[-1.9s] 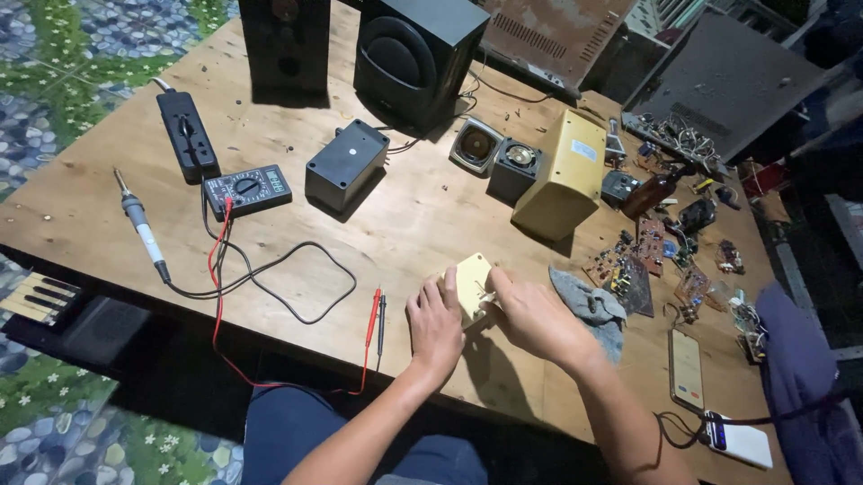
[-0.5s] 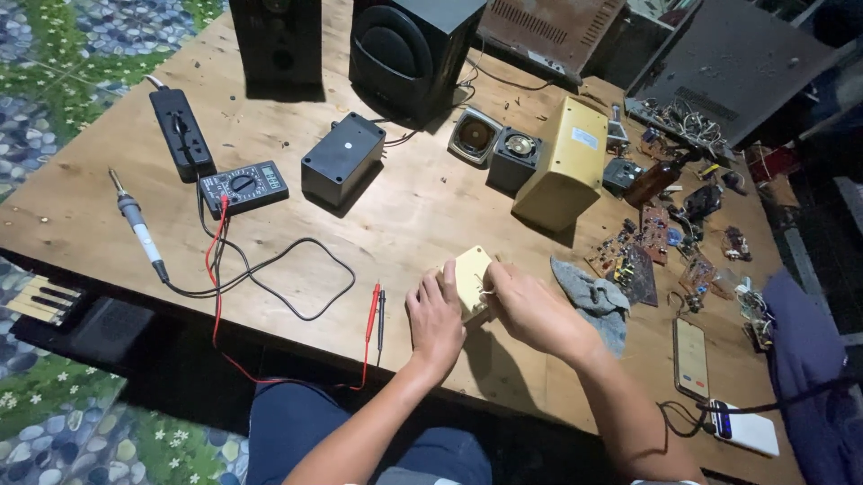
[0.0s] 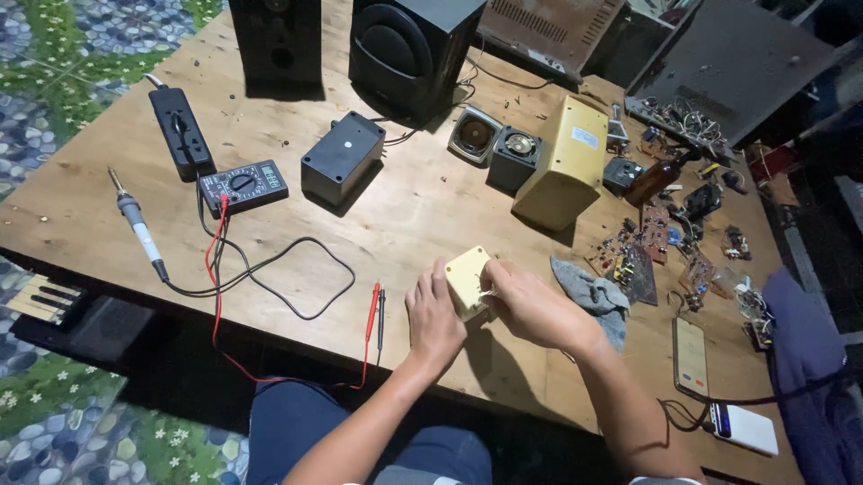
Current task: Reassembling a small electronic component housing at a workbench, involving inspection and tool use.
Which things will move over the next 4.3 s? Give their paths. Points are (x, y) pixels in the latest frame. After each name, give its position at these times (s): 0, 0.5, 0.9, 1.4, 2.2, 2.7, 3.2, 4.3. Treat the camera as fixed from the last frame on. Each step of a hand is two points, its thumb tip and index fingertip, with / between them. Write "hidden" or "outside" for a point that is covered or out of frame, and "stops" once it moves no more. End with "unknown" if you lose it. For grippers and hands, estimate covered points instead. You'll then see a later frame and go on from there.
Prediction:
right hand: (495, 302)/(492, 292) (495, 311)/(492, 300) (491, 311)/(489, 299) (494, 312)/(490, 299) (491, 310)/(486, 301) (478, 314)/(485, 295) (480, 296)/(489, 281) (496, 311)/(495, 296)

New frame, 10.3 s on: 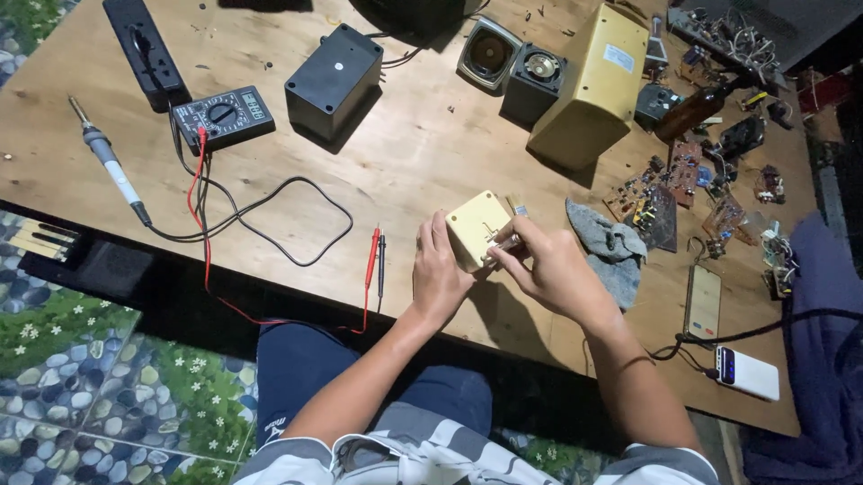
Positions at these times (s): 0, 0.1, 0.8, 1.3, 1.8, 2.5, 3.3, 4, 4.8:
left hand: (489, 265)/(443, 214) (488, 265)/(443, 213) (485, 266)/(444, 213) (484, 267)/(444, 215) (470, 264)/(444, 215) stops

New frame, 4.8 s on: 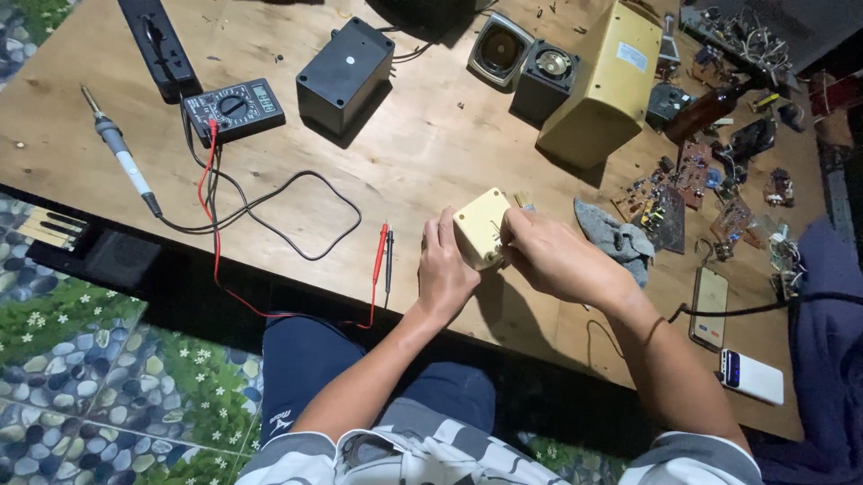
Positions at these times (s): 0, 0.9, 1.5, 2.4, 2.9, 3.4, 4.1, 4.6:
small cream plastic speaker housing: (481, 228) (481, 227) (481, 226) (486, 227) (484, 227) (485, 225) (487, 225) (497, 217)
clear-handled screwdriver: (503, 248) (506, 249) (506, 247) (515, 245) (517, 246) (516, 245) (520, 238) (556, 223)
left hand: (475, 261)/(452, 211) (478, 259)/(452, 210) (474, 258)/(452, 211) (472, 263)/(457, 208) (479, 262)/(453, 207) (474, 258)/(452, 207) (489, 263)/(454, 204) (508, 283)/(450, 199)
right hand: (512, 255)/(511, 246) (513, 258)/(513, 245) (513, 258)/(512, 242) (515, 252)/(518, 238) (525, 258)/(515, 236) (510, 253)/(516, 234) (512, 248)/(513, 231) (538, 231)/(550, 215)

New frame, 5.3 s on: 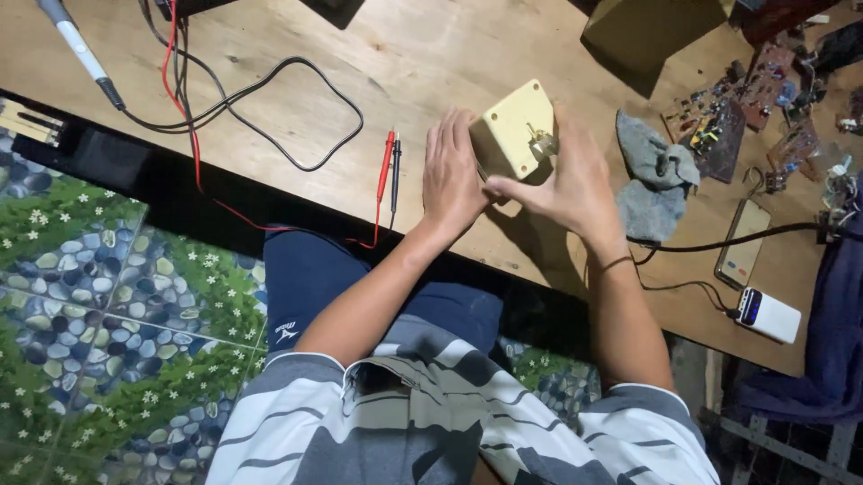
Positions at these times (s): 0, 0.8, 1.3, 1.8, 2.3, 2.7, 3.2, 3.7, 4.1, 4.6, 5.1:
small cream plastic speaker housing: (515, 132) (521, 134) (521, 139) (523, 147) (515, 142) (513, 140) (509, 138) (509, 141) (510, 139) (523, 143) (515, 149)
clear-handled screwdriver: (542, 143) (577, 142) (563, 145) (591, 138) (597, 164) (569, 161) (531, 163) (637, 156) (551, 153) (575, 142) (602, 131)
left hand: (488, 189)/(472, 120) (502, 182)/(475, 121) (530, 193)/(464, 101) (535, 191)/(482, 108) (535, 184)/(472, 106) (534, 178)/(466, 109) (490, 174)/(470, 113) (531, 177)/(464, 116) (474, 174)/(465, 115) (532, 203)/(483, 117) (536, 192)/(474, 115)
right hand: (489, 179)/(551, 109) (520, 165)/(562, 118) (512, 176)/(554, 114) (564, 156)/(563, 120) (590, 152)/(590, 140) (556, 148)/(578, 126) (509, 166)/(530, 137) (639, 138)/(621, 138) (494, 175)/(541, 125) (529, 185)/(553, 114) (579, 141)/(574, 107)

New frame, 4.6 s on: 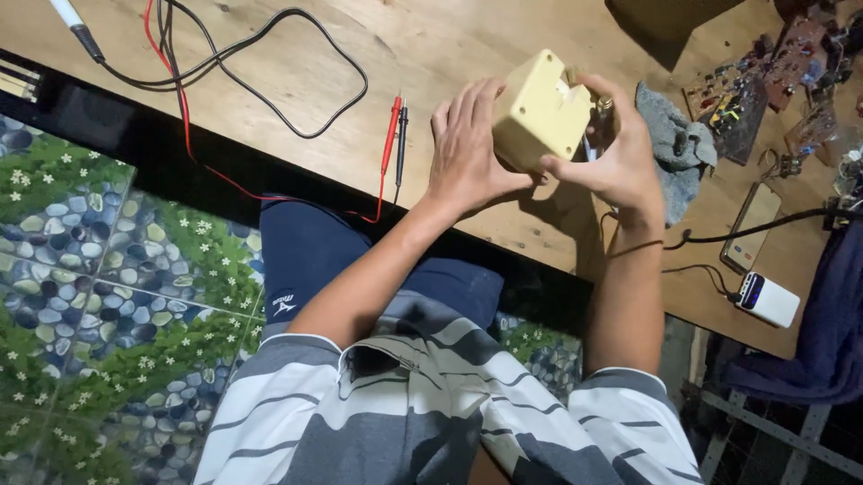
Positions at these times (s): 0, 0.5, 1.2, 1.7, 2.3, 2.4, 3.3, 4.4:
small cream plastic speaker housing: (542, 113) (532, 120) (527, 113) (524, 110) (524, 108) (525, 106) (520, 101) (518, 99)
clear-handled screwdriver: (600, 113) (633, 102) (589, 146) (542, 137) (533, 142) (534, 141) (527, 127) (533, 131)
left hand: (545, 178)/(499, 83) (550, 166)/(490, 79) (540, 160)/(477, 73) (493, 141)/(481, 75) (489, 155)/(479, 71) (485, 154)/(479, 70) (502, 135)/(480, 68) (494, 143)/(480, 69)
right hand: (547, 159)/(577, 81) (606, 113)/(604, 73) (581, 133)/(570, 130) (525, 126)/(541, 96) (513, 136)/(534, 134) (512, 135)/(537, 134) (526, 145)/(536, 128) (532, 136)/(537, 128)

